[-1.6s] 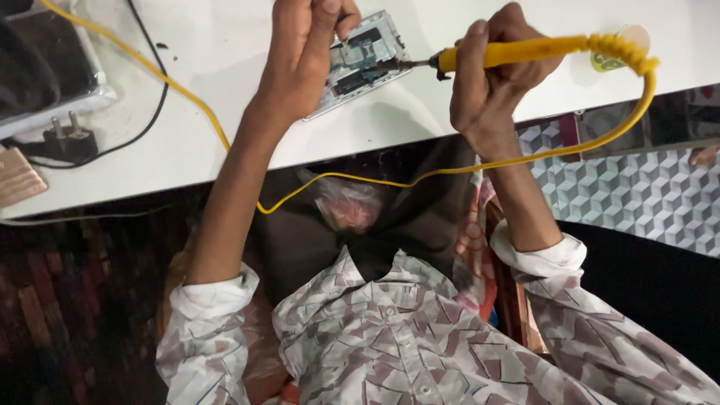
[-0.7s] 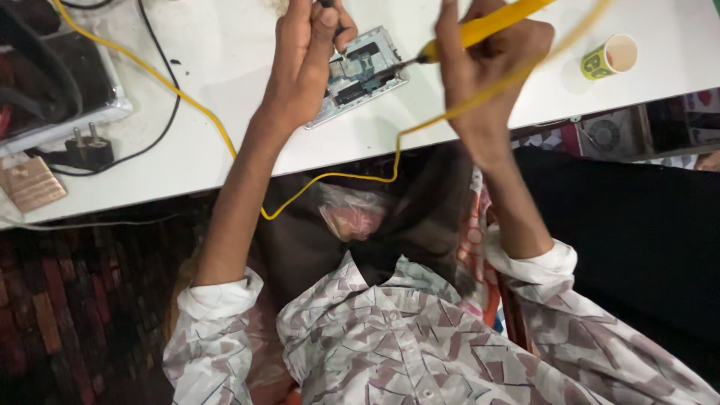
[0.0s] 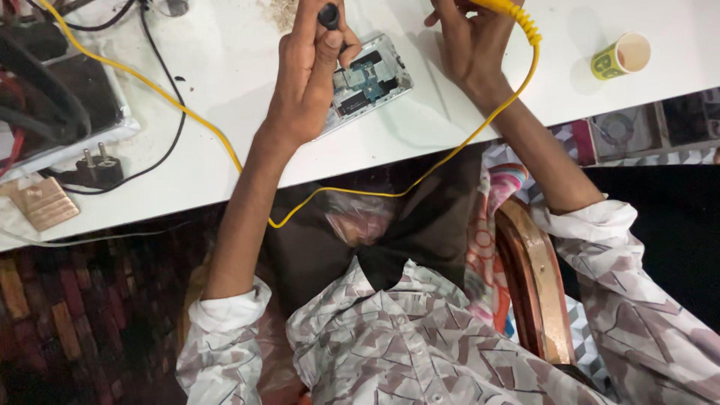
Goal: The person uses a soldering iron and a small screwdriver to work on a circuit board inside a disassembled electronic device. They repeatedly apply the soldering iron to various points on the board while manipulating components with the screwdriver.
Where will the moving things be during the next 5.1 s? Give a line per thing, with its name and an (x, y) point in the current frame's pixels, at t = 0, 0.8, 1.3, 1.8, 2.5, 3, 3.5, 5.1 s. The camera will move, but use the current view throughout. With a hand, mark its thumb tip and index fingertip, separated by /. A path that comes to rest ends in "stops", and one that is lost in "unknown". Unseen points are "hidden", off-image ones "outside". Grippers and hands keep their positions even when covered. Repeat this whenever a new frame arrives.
yellow soldering iron: (489, 3) (551, 10) (505, 71) (502, 68) (500, 66) (499, 64) (501, 81) (579, 9)
small screwdriver with black cap: (330, 21) (327, 20) (342, 59) (348, 66) (350, 66) (350, 62) (350, 58) (337, 47)
left hand: (336, 39)/(347, 6) (333, 34)/(344, 18) (335, 30)/(337, 57) (336, 37)/(340, 68) (336, 38)/(345, 62) unknown
right hand: outside outside/(501, 8) (510, 58)/(494, 61) (504, 62)/(487, 56) (508, 57)/(491, 51) (503, 53)/(489, 49) (500, 62)/(484, 68) outside

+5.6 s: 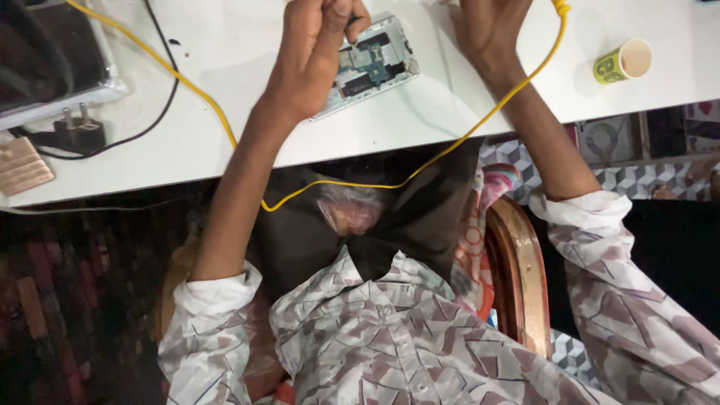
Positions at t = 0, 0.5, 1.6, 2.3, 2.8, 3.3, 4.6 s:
yellow soldering iron: hidden hidden (518, 70) (508, 66) (507, 69) (503, 79) outside
small screwdriver with black cap: (349, 18) (346, 20) hidden hidden hidden hidden outside

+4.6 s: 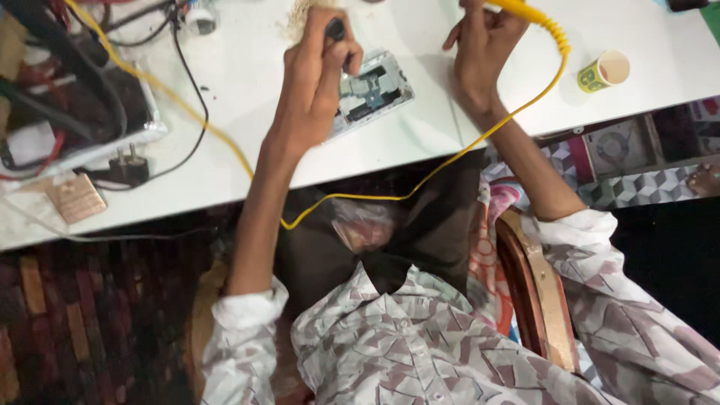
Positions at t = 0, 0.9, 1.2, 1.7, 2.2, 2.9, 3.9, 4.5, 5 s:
yellow soldering iron: (509, 6) (480, 17) (481, 15) (478, 24) (467, 29) (465, 31) (477, 27) stops
small screwdriver with black cap: (336, 34) (296, 47) outside (303, 38) (337, 86) (334, 113) (358, 96) (404, 52) (405, 49)
opened white phone chassis: (362, 96) (363, 72) (361, 68) (358, 102) (354, 101) (351, 101) (367, 94) (363, 97) (362, 100)
blue-green circuit board: (366, 89) (369, 67) (366, 62) (366, 99) (371, 101) (375, 100) (392, 89) (398, 98) (398, 97)
left hand: (342, 43)/(353, 20) (310, 42)/(312, 42) outside (313, 32)/(316, 37) (346, 85)/(347, 83) (344, 110)/(345, 101) (378, 100)/(389, 97) (409, 56)/(414, 62) (412, 55)/(411, 68)
right hand: outside (457, 1)/outside (458, 2)/outside (456, 9)/(467, 4) (445, 18)/(459, 10) (443, 19)/(455, 16) (454, 17)/(466, 11) stops

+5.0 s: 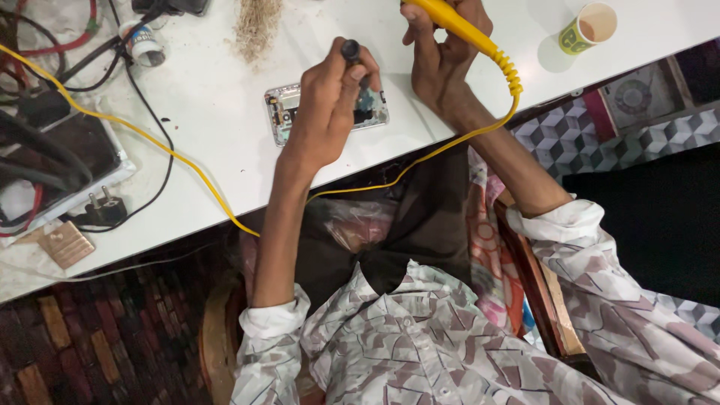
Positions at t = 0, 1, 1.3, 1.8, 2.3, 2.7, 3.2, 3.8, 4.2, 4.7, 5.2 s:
yellow soldering iron: (436, 11) (432, 20) (398, 7) outside (495, 39) (494, 43) (491, 45) (487, 48) (497, 68) (485, 79) (481, 80)
small screwdriver with black cap: (352, 55) (269, 106) (299, 80) (311, 82) (309, 78) (338, 76) (287, 92) (279, 88) (277, 85) (286, 88) (292, 86)
opened white phone chassis: (327, 109) (327, 117) (330, 115) (333, 111) (332, 114) (333, 115) (319, 124) (318, 121) (314, 117) (320, 116) (319, 113)
blue-green circuit board: (364, 100) (338, 108) (346, 108) (351, 104) (349, 111) (361, 111) (337, 117) (335, 111) stops
left hand: (358, 63)/(366, 71) (279, 107)/(292, 110) (307, 83)/(323, 88) (318, 87)/(334, 94) (315, 82)/(338, 84) (347, 80)/(360, 91) (302, 94)/(321, 102) (294, 90)/(316, 91) (288, 87)/(306, 87) (295, 89)/(309, 87) (303, 93)/(317, 69)
right hand: (410, 5)/(422, 2) (398, 7)/(396, 15) (373, 7)/(381, 1) outside (504, 21)/(479, 21) (503, 28)/(475, 30) (500, 30)/(472, 32) (497, 33)/(467, 38) (511, 47)/(481, 62) (492, 69)/(472, 73) (479, 62)/(463, 79)

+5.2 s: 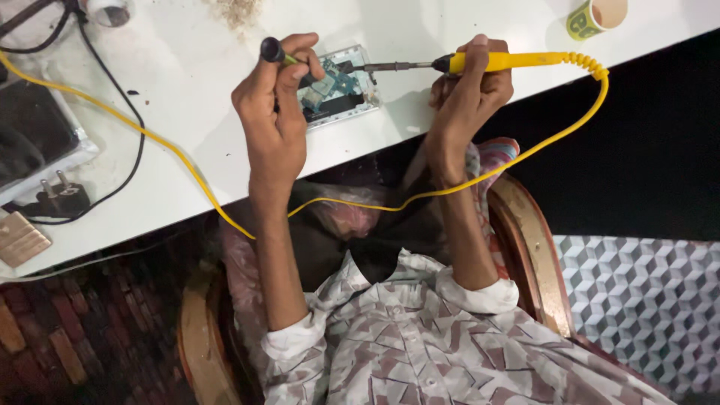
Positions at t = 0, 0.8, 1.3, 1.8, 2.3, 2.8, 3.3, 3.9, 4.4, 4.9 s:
yellow soldering iron: (484, 62) (480, 68) (482, 62) (483, 66) (483, 65) (442, 59) outside outside outside (500, 56)
small screwdriver with black cap: (281, 55) (290, 57) (291, 58) (294, 61) (297, 60) (288, 52) (293, 48) (305, 45) (300, 47) (295, 57)
left hand: (294, 64)/(312, 37) (297, 60)/(314, 29) (297, 65)/(313, 29) (301, 64)/(313, 29) (303, 65)/(311, 29) (294, 63)/(302, 28) (306, 57)/(314, 40) (316, 53)/(329, 33) (316, 57)/(327, 46) (305, 64)/(312, 47)
right hand: (485, 42)/(465, 59) (481, 47)/(456, 64) (486, 42)/(461, 60) (485, 44)/(462, 62) (484, 41)/(460, 64) (415, 34)/(417, 48) outside outside outside (509, 29)/(486, 50)

